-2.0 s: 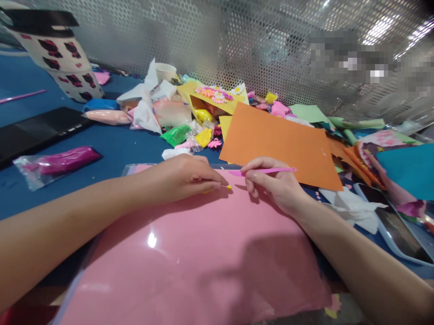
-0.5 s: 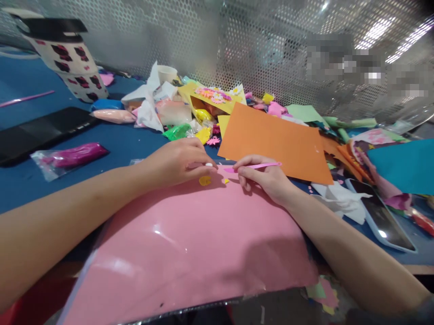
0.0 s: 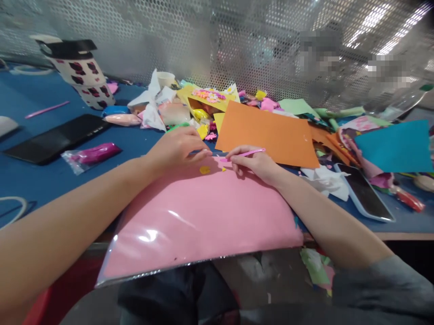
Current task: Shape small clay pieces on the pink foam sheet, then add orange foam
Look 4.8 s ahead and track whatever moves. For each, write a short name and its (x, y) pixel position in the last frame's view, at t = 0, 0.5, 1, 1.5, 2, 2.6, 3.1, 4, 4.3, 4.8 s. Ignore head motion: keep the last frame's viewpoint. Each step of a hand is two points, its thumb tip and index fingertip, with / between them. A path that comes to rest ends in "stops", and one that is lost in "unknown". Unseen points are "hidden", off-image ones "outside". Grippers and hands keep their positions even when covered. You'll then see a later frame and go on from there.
small white clay piece: hidden hidden hidden hidden hidden hidden (209, 162) (210, 172) (210, 174) (211, 169)
left hand: (210, 153)/(206, 154) (209, 151)/(206, 149) (208, 151)/(205, 151) (214, 161)/(208, 156) (211, 158)/(214, 156) (213, 159)/(216, 160) (215, 163)/(212, 164) (215, 174)/(213, 175) (215, 176)/(215, 178) (214, 170)/(217, 172)
right hand: (230, 159)/(228, 160) (229, 160)/(228, 160) (228, 158)/(229, 158) (225, 159)/(224, 161) (228, 152)/(222, 162) (228, 157)/(223, 158) (229, 154)/(229, 159) (232, 144)/(221, 159) (230, 152)/(221, 159) (229, 156)/(220, 159)

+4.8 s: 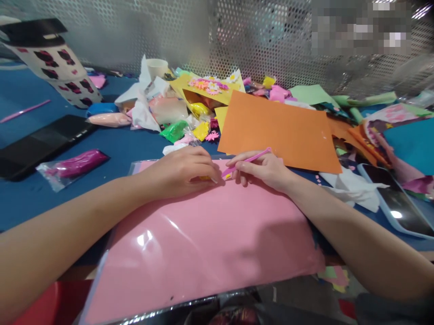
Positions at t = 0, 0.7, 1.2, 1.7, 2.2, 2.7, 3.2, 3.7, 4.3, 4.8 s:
pink plastic sculpting tool: (246, 162) (246, 162) (246, 172) (246, 168) (246, 161) (246, 159) stops
left hand: (217, 182)/(220, 183) (217, 187)/(218, 186) (213, 187)/(218, 180) (212, 187)/(217, 186) (218, 199)/(217, 193) (218, 189)/(218, 194) (217, 188)/(213, 190) (215, 195)/(216, 194) (217, 193)/(219, 184) (216, 173)/(216, 177)
right hand: (235, 166)/(224, 167) (237, 167)/(227, 167) (233, 172)/(228, 174) (234, 171)/(234, 171) (238, 164)/(236, 166) (237, 161)/(237, 164) (238, 159)/(236, 164) (239, 159)/(236, 163) (238, 159)/(235, 163) (238, 155)/(236, 161)

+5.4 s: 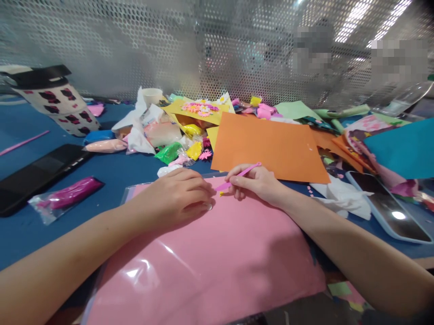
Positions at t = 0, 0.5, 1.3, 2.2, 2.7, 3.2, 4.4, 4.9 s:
pink plastic sculpting tool: (237, 178) (237, 174) (239, 193) (235, 199) (240, 197) (236, 205) (238, 214) (241, 192)
left hand: (208, 204)/(214, 202) (214, 200)/(211, 192) (211, 209)/(217, 193) (213, 204)/(216, 199) (208, 202)/(219, 195) (208, 202)/(216, 198) stops
right hand: (228, 179)/(227, 183) (229, 176)/(227, 176) (229, 198)/(228, 200) (225, 200)/(225, 203) (231, 199)/(231, 203) (226, 205)/(230, 209) (229, 209)/(230, 214) (229, 192)/(230, 198)

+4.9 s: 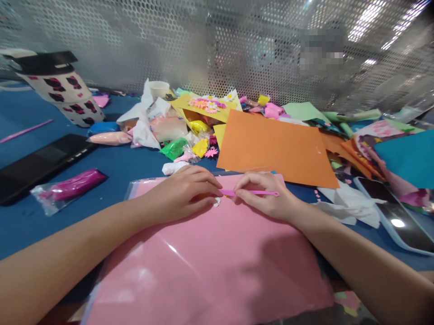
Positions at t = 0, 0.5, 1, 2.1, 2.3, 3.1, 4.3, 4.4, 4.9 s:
pink plastic sculpting tool: (250, 192) (262, 181) (249, 193) (251, 184) (255, 180) (252, 182) (246, 197) (247, 198) (251, 198)
small white clay piece: (217, 201) (218, 201) (223, 194) (221, 193) (223, 200) (223, 201) hidden hidden (222, 196)
left hand: (215, 198)/(221, 196) (217, 197)/(218, 201) (220, 191)/(220, 190) (220, 192)/(221, 187) (222, 197)/(221, 195) (221, 195)/(223, 196) (226, 194)/(218, 196) (226, 196)/(218, 196) (225, 198)/(221, 193)
right hand: (237, 192)/(237, 198) (251, 172)/(236, 186) (223, 195)/(220, 197) (228, 187)/(231, 191) (229, 183)/(231, 188) (231, 183)/(228, 190) (223, 198)/(220, 192) (222, 198)/(221, 194) (224, 198)/(226, 197)

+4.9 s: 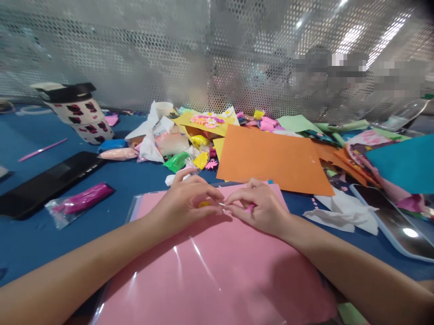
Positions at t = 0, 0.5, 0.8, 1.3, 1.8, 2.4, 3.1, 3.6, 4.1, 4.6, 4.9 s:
left hand: (224, 207)/(221, 203) (226, 209)/(224, 207) (221, 201)/(219, 205) (223, 205)/(222, 210) (225, 206)/(220, 212) (224, 207)/(225, 209) (222, 198)/(222, 204) (224, 205)/(223, 207) (223, 202)/(222, 209) (225, 207)/(221, 212) (224, 208)/(221, 213)
right hand: (224, 207)/(226, 207) (223, 206)/(224, 204) (225, 203)/(225, 197) (232, 198)/(227, 199) (226, 209)/(222, 207) (224, 207)/(224, 204) (225, 203)/(225, 204) (225, 205)/(225, 204) (226, 205)/(223, 203) (226, 206)/(220, 204) (224, 207)/(220, 207)

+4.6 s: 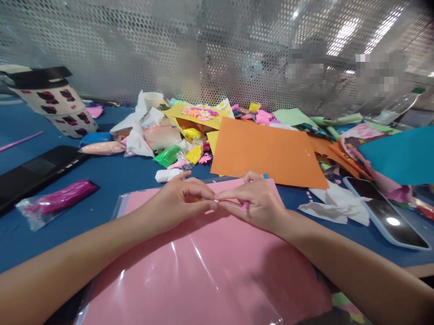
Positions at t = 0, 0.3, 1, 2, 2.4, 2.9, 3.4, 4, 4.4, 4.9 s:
right hand: (219, 202)/(213, 200) (217, 203)/(213, 203) (218, 203)/(217, 200) (217, 202)/(214, 196) (219, 201)/(216, 199) (217, 203)/(213, 196) (218, 199)/(214, 197) (217, 207)/(214, 204) (216, 212)/(213, 210) (216, 217)/(213, 218)

